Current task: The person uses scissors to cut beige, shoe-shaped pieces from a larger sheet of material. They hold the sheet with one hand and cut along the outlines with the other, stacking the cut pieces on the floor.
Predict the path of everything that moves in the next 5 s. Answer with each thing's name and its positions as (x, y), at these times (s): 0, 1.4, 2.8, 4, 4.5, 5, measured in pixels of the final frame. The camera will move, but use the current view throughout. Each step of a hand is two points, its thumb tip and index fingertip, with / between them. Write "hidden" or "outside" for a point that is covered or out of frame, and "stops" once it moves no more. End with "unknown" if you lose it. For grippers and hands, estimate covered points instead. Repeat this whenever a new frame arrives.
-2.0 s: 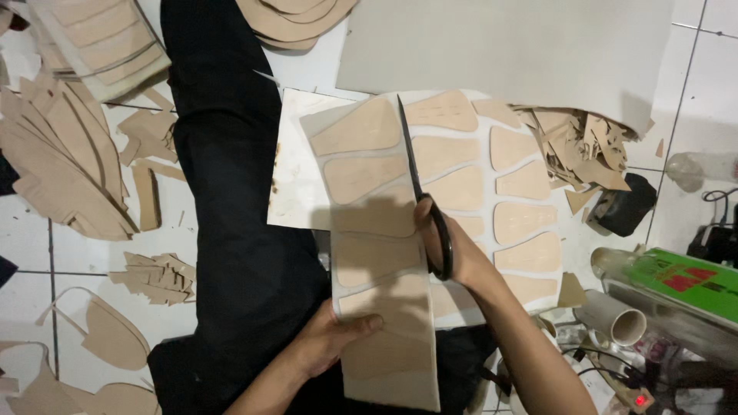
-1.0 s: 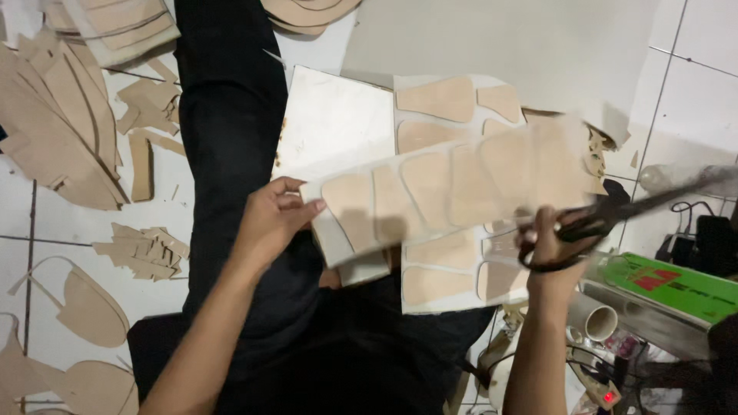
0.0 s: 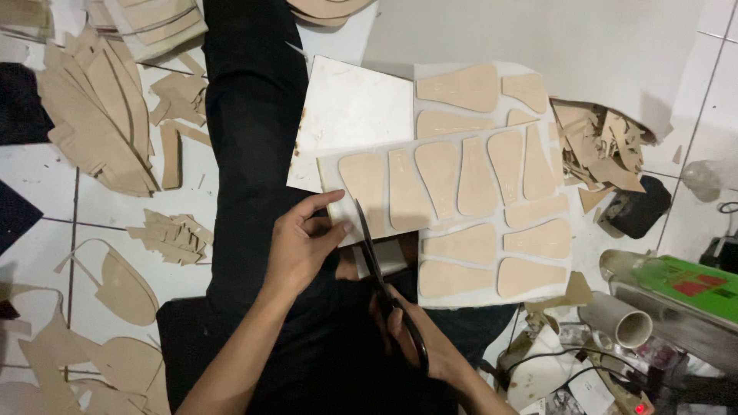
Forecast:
large black scissors: (384, 294) (413, 283) (373, 277) (375, 236) (364, 271) (364, 258)
strip of beige shapes: (438, 182) (430, 181) (434, 172) (430, 171) (447, 169) (447, 169)
narrow white offcut: hidden (287, 225) (286, 270) stops
left hand: (351, 225)/(345, 196) (327, 251)/(323, 231) (363, 214)/(360, 188) (353, 209)/(351, 181) (332, 184)/(321, 155) (336, 191)/(330, 167)
right hand: (391, 308)/(365, 310) (424, 325)/(395, 307) (372, 291)/(351, 318) (371, 243)/(373, 277) (370, 311)/(346, 285) (362, 298)/(341, 242)

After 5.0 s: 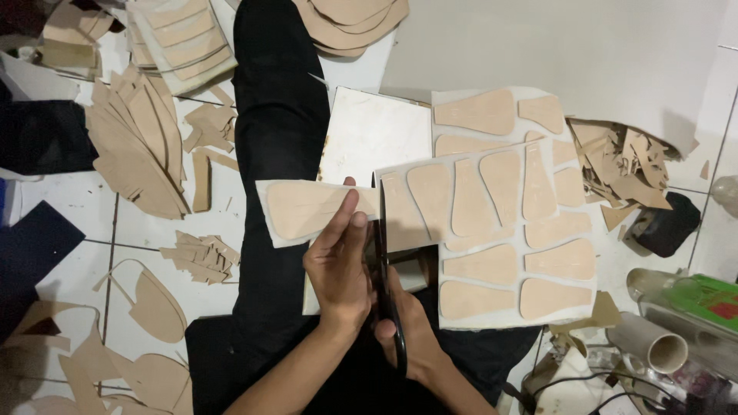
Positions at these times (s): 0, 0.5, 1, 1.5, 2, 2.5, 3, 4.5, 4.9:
large black scissors: (386, 282) (379, 279) (382, 282) (389, 279) (385, 279) (394, 301) (464, 340) (446, 293) (438, 294)
strip of beige shapes: (467, 194) (467, 194) (467, 194) (467, 194) (467, 194) (467, 194) (465, 198) (460, 214) (456, 216)
tapered beige piece: (309, 210) (308, 213) (310, 213) (317, 215) (314, 212) (295, 163) (334, 156) stops
left hand: (360, 219)/(353, 195) (360, 217)/(352, 194) (363, 220)/(353, 197) (365, 222)/(356, 202) (362, 221)/(353, 201) (337, 188)/(338, 176) (414, 231)/(409, 247) (415, 250)/(397, 204) (397, 225)/(383, 192)
right hand: (387, 324)/(363, 265) (385, 321)/(359, 250) (388, 323)/(354, 274) (396, 322)/(360, 286) (391, 318)/(371, 311) (388, 334)/(385, 300) (459, 352)/(442, 356) (457, 307)/(442, 321) (436, 306)/(423, 315)

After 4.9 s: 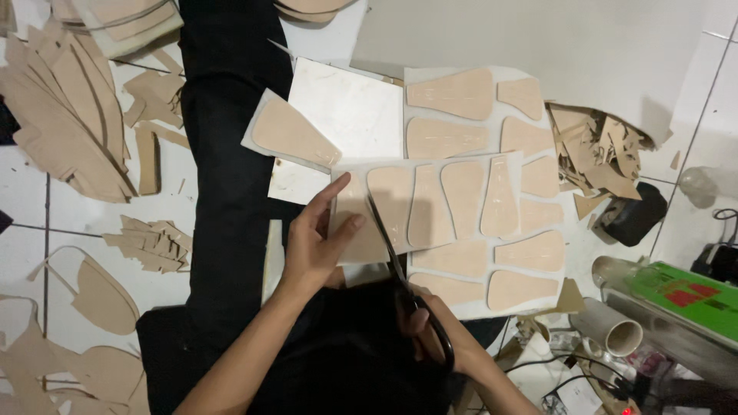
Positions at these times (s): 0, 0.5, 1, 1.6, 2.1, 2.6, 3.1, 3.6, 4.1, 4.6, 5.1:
large black scissors: (405, 288) (390, 269) (390, 325) (382, 349) (386, 351) (439, 284) (451, 298) (488, 314) (437, 360) (418, 328) (416, 328)
strip of beige shapes: (427, 206) (428, 211) (443, 205) (443, 205) (443, 205) (443, 205) (443, 205) (443, 205) (446, 203) (441, 209) (444, 212)
tapered beige piece: hidden hidden (302, 273) (302, 321) (306, 322) (277, 335) (307, 146) (329, 149) (321, 140) stops
left hand: (361, 217)/(348, 178) (364, 239)/(357, 195) (336, 249)/(339, 252) (344, 302)/(340, 309) (344, 307)/(340, 310) (312, 327)/(316, 298) (314, 159)/(329, 133) (333, 186)/(356, 119) (406, 246)/(409, 232) (403, 252)/(404, 219) (403, 255)/(402, 225)
right hand: (402, 302)/(389, 310) (388, 283)/(376, 327) (414, 377)/(366, 321) outside/(365, 362) (391, 403)/(364, 378) (377, 301)/(399, 305) (395, 308)/(422, 314) (448, 323)/(463, 336) (439, 383)/(413, 379) (421, 344)/(401, 350) (420, 346)/(401, 359)

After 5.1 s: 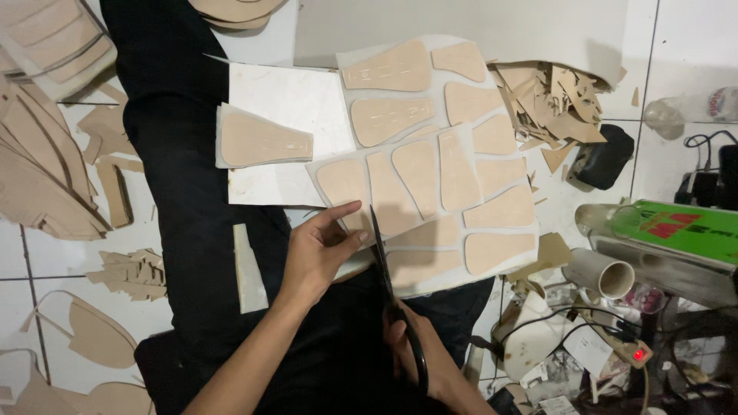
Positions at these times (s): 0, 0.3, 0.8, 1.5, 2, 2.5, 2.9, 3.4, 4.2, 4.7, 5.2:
large black scissors: (391, 302) (387, 304) (382, 292) (381, 248) (372, 275) (360, 264) (356, 260) (371, 280) (411, 310) (387, 285) (390, 287)
strip of beige shapes: (398, 184) (394, 188) (395, 192) (390, 190) (409, 181) (409, 181) (409, 181) (409, 181) (388, 168) (384, 181) (377, 187)
tapered beige piece: hidden hidden hidden hidden (262, 185) (278, 196) (277, 195) (241, 176) (263, 126) stops
left hand: (367, 234)/(362, 205) (358, 216)/(349, 186) (357, 224)/(346, 187) (354, 228)/(347, 189) (310, 195)/(303, 171) (327, 208)/(321, 185) (324, 207)/(316, 185) (275, 194)/(279, 186) (349, 202)/(361, 191) (361, 211)/(355, 183) (351, 212)/(345, 178)
right hand: (393, 317)/(384, 335) (386, 324)/(381, 346) (380, 309)/(376, 341) (387, 255)/(386, 298) (372, 310)/(361, 295) (368, 316)/(350, 287) (362, 307)/(348, 295) (366, 289)/(359, 315) (415, 332)/(398, 338) (396, 304)/(370, 309) (385, 298)/(390, 325)

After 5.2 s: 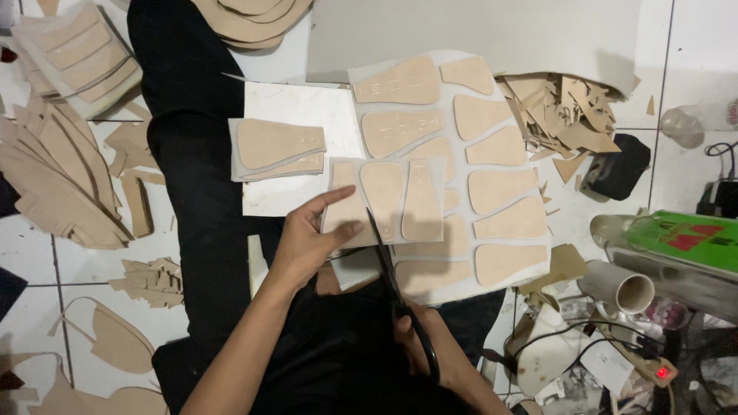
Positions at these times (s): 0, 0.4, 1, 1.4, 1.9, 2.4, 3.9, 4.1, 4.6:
large black scissors: (399, 300) (394, 285) (382, 282) (392, 307) (387, 296) (388, 303) (448, 328) (423, 333) (423, 333)
strip of beige shapes: (386, 201) (393, 216) (391, 231) (397, 232) (397, 232) (397, 232) (395, 173) (387, 168) (377, 196)
tapered beige piece: hidden hidden hidden (303, 265) (317, 274) (300, 272) (260, 137) stops
left hand: (361, 225)/(355, 192) (365, 234)/(358, 199) (360, 228)/(354, 192) (343, 228)/(345, 243) (364, 245)/(365, 254) (339, 240)/(342, 244) (376, 186)/(369, 173) (373, 182)/(384, 134) (342, 210)/(400, 158)
right hand: (395, 310)/(399, 337) (397, 300)/(384, 307) (382, 293)/(371, 322) (410, 354)/(380, 325) (412, 354)/(377, 319) (402, 333)/(397, 345) (461, 346)/(435, 344) (441, 373)/(407, 353) (446, 395)/(410, 354)

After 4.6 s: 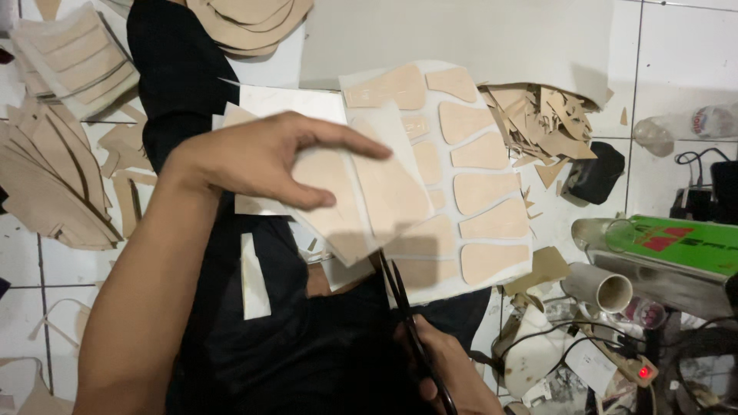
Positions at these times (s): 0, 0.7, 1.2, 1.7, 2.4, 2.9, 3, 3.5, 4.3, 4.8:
large black scissors: (408, 323) (408, 320) (404, 315) (415, 315) (470, 262) (443, 247) (418, 285) (385, 301) (386, 319) (421, 258)
strip of beige shapes: (363, 184) (388, 210) (385, 215) (397, 250) hidden hidden hidden hidden hidden hidden
tapered beige piece: hidden hidden hidden hidden (385, 203) (321, 255) (305, 248) (318, 266) (307, 286) (334, 279)
tapered beige piece: hidden hidden hidden (424, 241) (434, 208) stops
left hand: (331, 200)/(386, 152) (357, 224)/(420, 184) (368, 212)/(415, 167) (392, 247)/(440, 213) (367, 182)/(367, 147) (368, 237)/(365, 233) (351, 224)/(350, 220) (364, 251)/(358, 255) (350, 276)/(342, 279) (332, 311)/(340, 256)
right hand: (430, 379)/(396, 346) (434, 366)/(400, 353) (407, 359)/(403, 365) (420, 352)/(405, 348) (433, 290)/(438, 275) (408, 275)/(412, 267) (417, 327)/(391, 291) (402, 356)/(379, 328) (382, 350)/(387, 350) (372, 274)/(399, 279)

